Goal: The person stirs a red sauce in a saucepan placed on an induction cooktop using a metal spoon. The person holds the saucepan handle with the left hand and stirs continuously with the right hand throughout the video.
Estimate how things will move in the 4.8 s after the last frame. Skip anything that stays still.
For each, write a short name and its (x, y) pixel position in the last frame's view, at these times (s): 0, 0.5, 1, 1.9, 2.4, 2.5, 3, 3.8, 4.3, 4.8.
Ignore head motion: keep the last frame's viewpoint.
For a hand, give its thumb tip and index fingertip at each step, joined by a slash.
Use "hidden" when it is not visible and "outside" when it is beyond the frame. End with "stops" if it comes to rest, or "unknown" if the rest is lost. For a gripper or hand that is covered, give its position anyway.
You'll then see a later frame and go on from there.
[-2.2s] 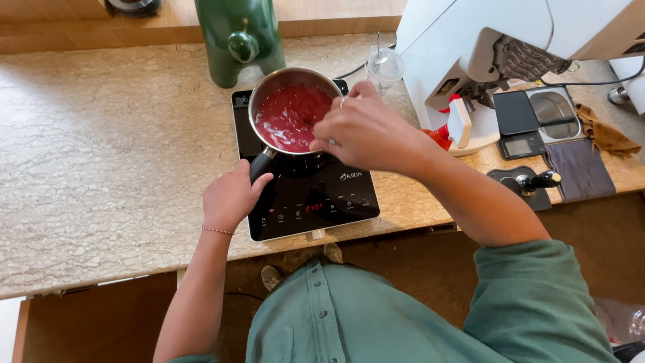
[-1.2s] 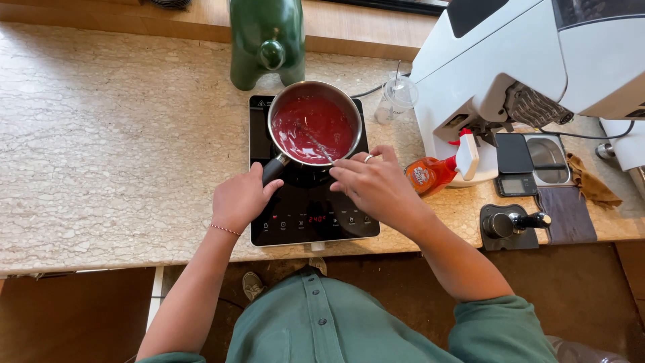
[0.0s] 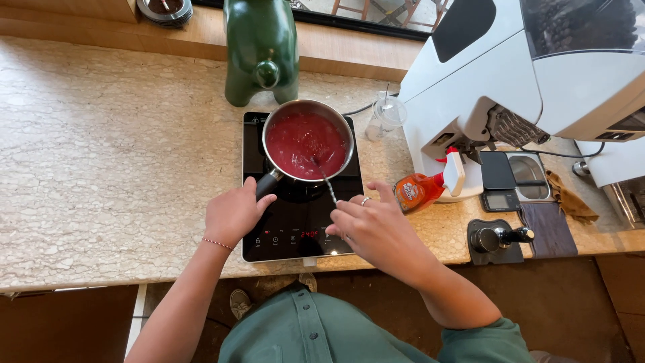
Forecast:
long metal spoon: (328, 183) (313, 168) (336, 175) (314, 171) (331, 163) (338, 176) (326, 174) (324, 165) (338, 177) (315, 173)
right hand: (327, 228)/(336, 219) (321, 197)/(326, 189) (333, 209)/(339, 202) (324, 205)/(321, 189) (344, 198)/(343, 181) (345, 210)/(347, 192) (338, 202)/(333, 183) (332, 199)/(336, 189) (337, 215)/(342, 210) (322, 203)/(325, 195)

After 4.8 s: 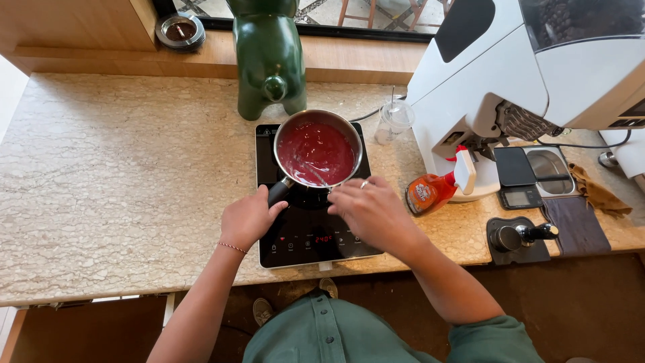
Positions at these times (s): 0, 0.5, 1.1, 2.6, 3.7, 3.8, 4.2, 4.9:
long metal spoon: (321, 180) (340, 169) (334, 175) (374, 179) (358, 161) (370, 162) (365, 163) (355, 165)
right hand: (329, 209)/(332, 201) (340, 205)/(346, 199) (336, 203)/(342, 194) (395, 180)/(397, 189) (378, 163)/(367, 169) (390, 164)/(377, 173) (382, 170)/(372, 180) (359, 173)/(356, 189)

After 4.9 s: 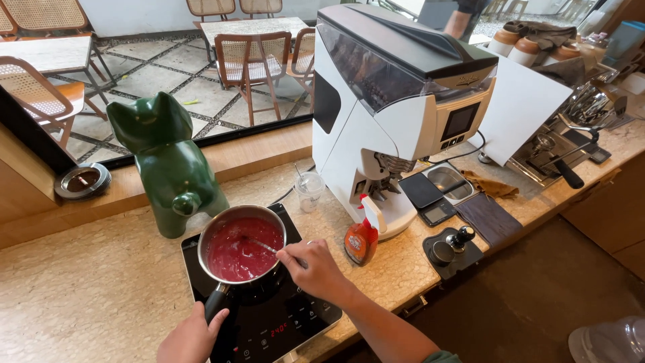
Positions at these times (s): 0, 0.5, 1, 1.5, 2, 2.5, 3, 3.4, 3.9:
long metal spoon: (271, 249) (270, 254) (271, 268) (261, 281) (255, 262) (272, 261) (270, 285) (267, 285) (252, 274)
right hand: (276, 255)/(281, 269) (280, 260)/(288, 272) (278, 274)/(285, 286) (270, 282)/(275, 293) (265, 267)/(268, 276) (280, 271)/(284, 278) (276, 291)/(283, 301) (276, 290)/(282, 300) (265, 282)/(267, 291)

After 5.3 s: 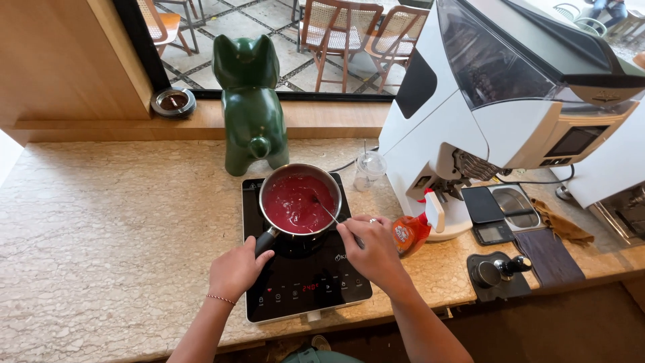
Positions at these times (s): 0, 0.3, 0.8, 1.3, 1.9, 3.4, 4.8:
long metal spoon: (333, 216) (316, 214) (327, 211) (342, 223) (343, 242) (317, 224) (326, 224)
right hand: (338, 227)/(339, 238) (323, 225)/(320, 227) (334, 222)/(333, 233) (345, 232)/(348, 249) (346, 250)/(345, 261) (322, 233)/(317, 241) (330, 232)/(326, 244)

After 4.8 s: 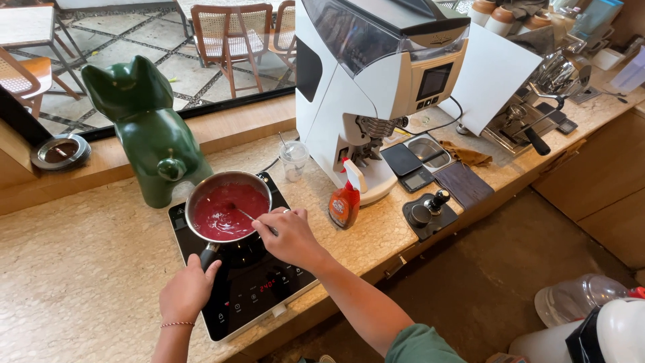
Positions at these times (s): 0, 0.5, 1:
long metal spoon: (250, 217) (258, 221) (250, 239)
right hand: (255, 223)/(256, 235) (260, 229)/(273, 247) (250, 245)/(260, 259)

